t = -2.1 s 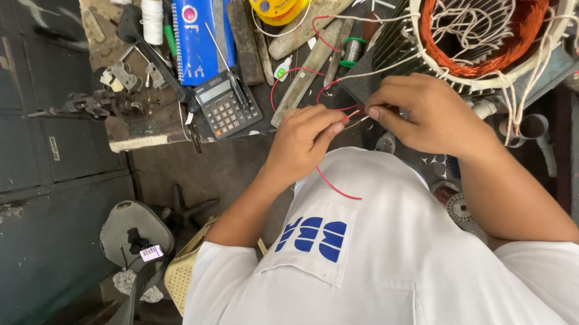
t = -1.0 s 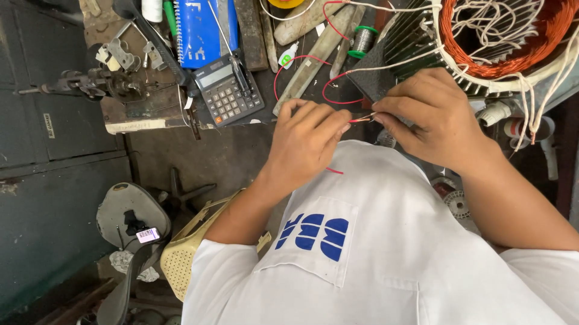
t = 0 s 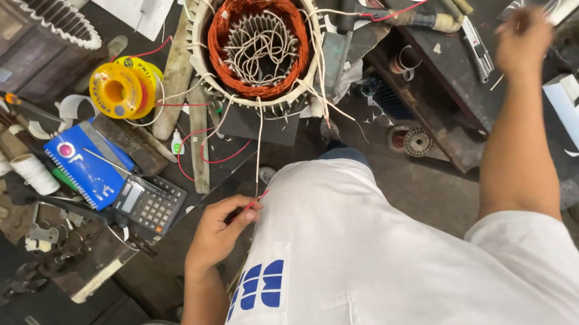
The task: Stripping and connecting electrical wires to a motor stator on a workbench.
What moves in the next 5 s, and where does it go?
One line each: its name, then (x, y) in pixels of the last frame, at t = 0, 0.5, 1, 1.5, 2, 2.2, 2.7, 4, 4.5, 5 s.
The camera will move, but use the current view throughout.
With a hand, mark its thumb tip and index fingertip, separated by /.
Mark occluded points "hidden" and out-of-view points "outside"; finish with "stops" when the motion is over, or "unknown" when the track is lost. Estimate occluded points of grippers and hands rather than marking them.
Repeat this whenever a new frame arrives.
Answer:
short red insulated wire: (251, 205) (254, 197) (244, 220) (263, 231) (260, 229) (255, 228) (250, 235) (260, 186) (252, 197) (184, 189)
white-sleeved stator lead with copper tip: (260, 144) (260, 144) (260, 144) (260, 144) (260, 144) (260, 144) (260, 144) (260, 144) (259, 178) (246, 173)
small thin metal cutting tool: hidden hidden hidden hidden (287, 170) (283, 205) (281, 213) hidden hidden hidden
left hand: (252, 210)/(260, 208) (255, 206)/(259, 203) (256, 218)/(257, 217) (254, 225)/(253, 233) (242, 228)/(251, 235) (251, 230)/(255, 229) (257, 232)/(256, 240) (258, 194)/(269, 191) (246, 196)/(266, 195) (232, 193)/(235, 189)
right hand: (499, 28)/(511, 18) (444, 108)/(452, 102) (295, 190)/(286, 181) (327, 191)/(295, 179) (306, 175)/(293, 171) (314, 205)/(289, 188) (318, 222)/(287, 207) (354, 188)/(339, 172) (246, 183)/(239, 182) (231, 180)/(232, 179)

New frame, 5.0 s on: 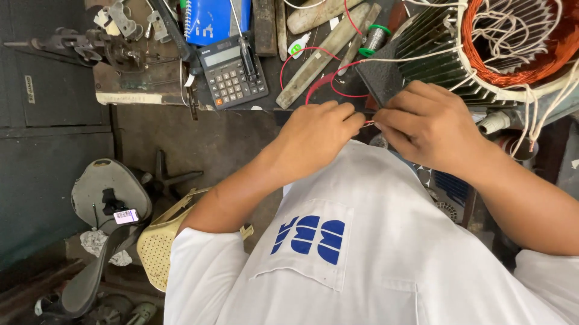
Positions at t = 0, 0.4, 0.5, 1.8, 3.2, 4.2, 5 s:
short red insulated wire: (312, 90) (371, 105) (372, 112) (330, 82) (352, 96) (329, 81) (333, 73)
white-sleeved stator lead with copper tip: (372, 123) (393, 111) (394, 112) (385, 109) (384, 109) (385, 102) (394, 100)
left hand: (348, 129)/(351, 127) (363, 113)/(367, 109) (361, 112)/(364, 112) (378, 108)/(360, 118) (368, 109)/(367, 112) (370, 100)/(370, 105) (377, 97)/(381, 99)
right hand: (377, 118)/(376, 118) (382, 111)/(379, 110) (384, 114)/(381, 105) (384, 104)/(385, 107) (382, 112)/(397, 122) (385, 97)/(388, 102) (398, 100)/(396, 104)

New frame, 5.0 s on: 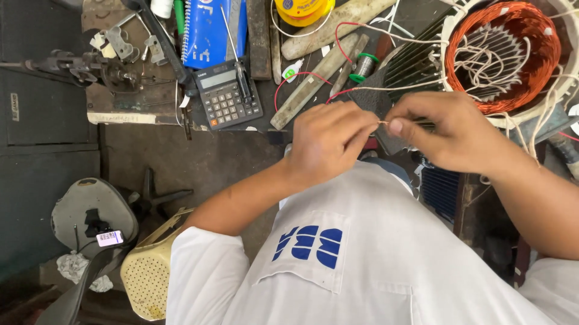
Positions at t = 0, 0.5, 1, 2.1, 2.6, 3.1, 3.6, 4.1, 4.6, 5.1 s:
short red insulated wire: (331, 98) (338, 175) (377, 122) (325, 162) (343, 160) (379, 141) (384, 137) (360, 150) (364, 141) (355, 133)
white-sleeved stator lead with copper tip: (385, 122) (382, 127) (392, 120) (377, 139) (384, 145) (388, 141) (389, 137) (385, 140) (381, 146) (374, 124)
left hand: (372, 121)/(376, 124) (377, 128)/(376, 133) (372, 120)/(373, 125) (371, 141)/(365, 147) (378, 147)/(375, 152) (376, 140)/(373, 144) (379, 139)/(372, 140) (354, 158)/(354, 135) (369, 115)/(370, 123) (367, 142)/(363, 118)
right hand: (392, 124)/(390, 127) (391, 127)/(388, 117) (400, 115)/(396, 110) (381, 138)/(381, 136) (389, 143)/(386, 140) (395, 141)/(392, 135) (396, 136)/(395, 133) (393, 137)/(387, 138) (392, 147)/(385, 150) (375, 129)/(377, 132)

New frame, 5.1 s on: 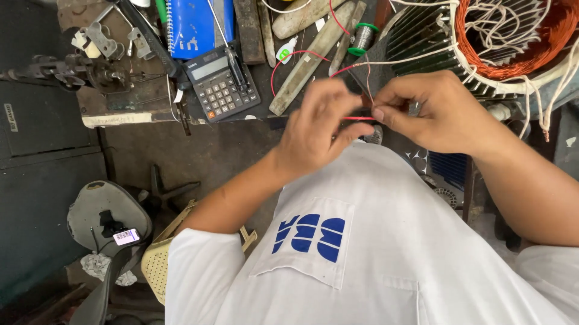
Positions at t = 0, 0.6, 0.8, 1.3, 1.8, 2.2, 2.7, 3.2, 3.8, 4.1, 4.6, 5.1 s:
short red insulated wire: (355, 118) (357, 118) (362, 119) (381, 119) (383, 124) (387, 127) (316, 103) (352, 116) (358, 119) (292, 113) (286, 97) (283, 100)
white-sleeved stator lead with copper tip: (374, 107) (379, 108) (391, 119) (382, 119) (385, 123) (409, 121) (384, 119) (426, 104) (427, 107) (424, 108) (420, 101) (385, 117)
left hand: (368, 129)/(361, 103) (363, 112)/(372, 113) (369, 111)/(382, 109) (374, 111)/(377, 111) (383, 119)/(376, 123) (386, 118)/(381, 123) (369, 115)/(369, 122) (369, 117)/(373, 117) (376, 128)/(375, 133) (375, 127)/(378, 135) (362, 113)/(368, 115) (361, 113)/(356, 124)
right hand: (375, 112)/(378, 115) (385, 113)/(382, 108) (389, 124)/(389, 121) (384, 118)/(385, 118) (388, 125)/(385, 127) (395, 131)/(391, 120) (391, 129)/(396, 131) (395, 163)/(384, 145) (379, 164)/(379, 157) (374, 128)/(368, 127) (372, 106)/(371, 104) (407, 107)/(375, 104)

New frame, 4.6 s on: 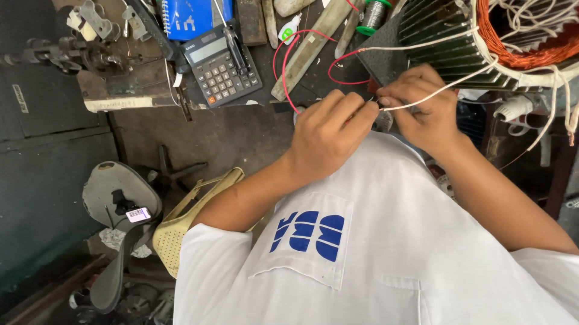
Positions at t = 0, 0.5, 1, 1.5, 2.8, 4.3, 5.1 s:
short red insulated wire: (286, 88) (282, 92) (265, 96) (280, 90) (306, 90) (338, 149) (296, 95)
white-sleeved stator lead with copper tip: (434, 93) (393, 113) (411, 97) (373, 114) (422, 84) (427, 83) (380, 113)
left hand: (369, 107)/(375, 109) (367, 108)/(361, 118) (362, 114)/(353, 123) (361, 113)/(363, 118) (371, 118)/(375, 112) (377, 130)/(385, 126) (375, 119)/(373, 119)
right hand: (381, 96)/(381, 93) (418, 102)/(383, 97) (375, 94)/(380, 95) (390, 111)/(398, 121) (423, 127)/(427, 101) (378, 106)/(386, 98) (372, 109)/(385, 105)

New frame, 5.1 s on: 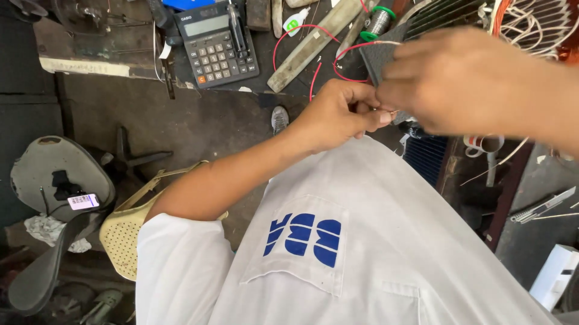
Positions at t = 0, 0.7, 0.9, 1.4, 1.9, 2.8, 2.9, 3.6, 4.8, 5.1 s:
short red insulated wire: (313, 85) (316, 83) (313, 82) (321, 82) (315, 79) (306, 81) (305, 80) (306, 90) (299, 89) (297, 86)
white-sleeved stator lead with copper tip: (396, 113) (442, 92) (441, 93) (412, 108) (437, 87) (420, 101) (418, 104) (435, 94) (393, 106) (429, 98)
left hand: (389, 118)/(386, 118) (387, 127)/(391, 125) (387, 126)/(391, 124) (392, 120)/(394, 122) (382, 99)/(379, 107) (384, 108)/(382, 117) (386, 110)/(383, 120) (380, 114)/(374, 125) (378, 108)/(373, 118) (379, 108)/(374, 120)
right hand: (392, 107)/(404, 105) (392, 114)/(389, 116) (389, 104)/(394, 91) (436, 105)/(409, 103) (405, 105)/(400, 120) (418, 116)/(408, 118) (417, 119)/(408, 120) (399, 120)/(402, 121) (406, 103)/(403, 105) (397, 137)/(408, 127)

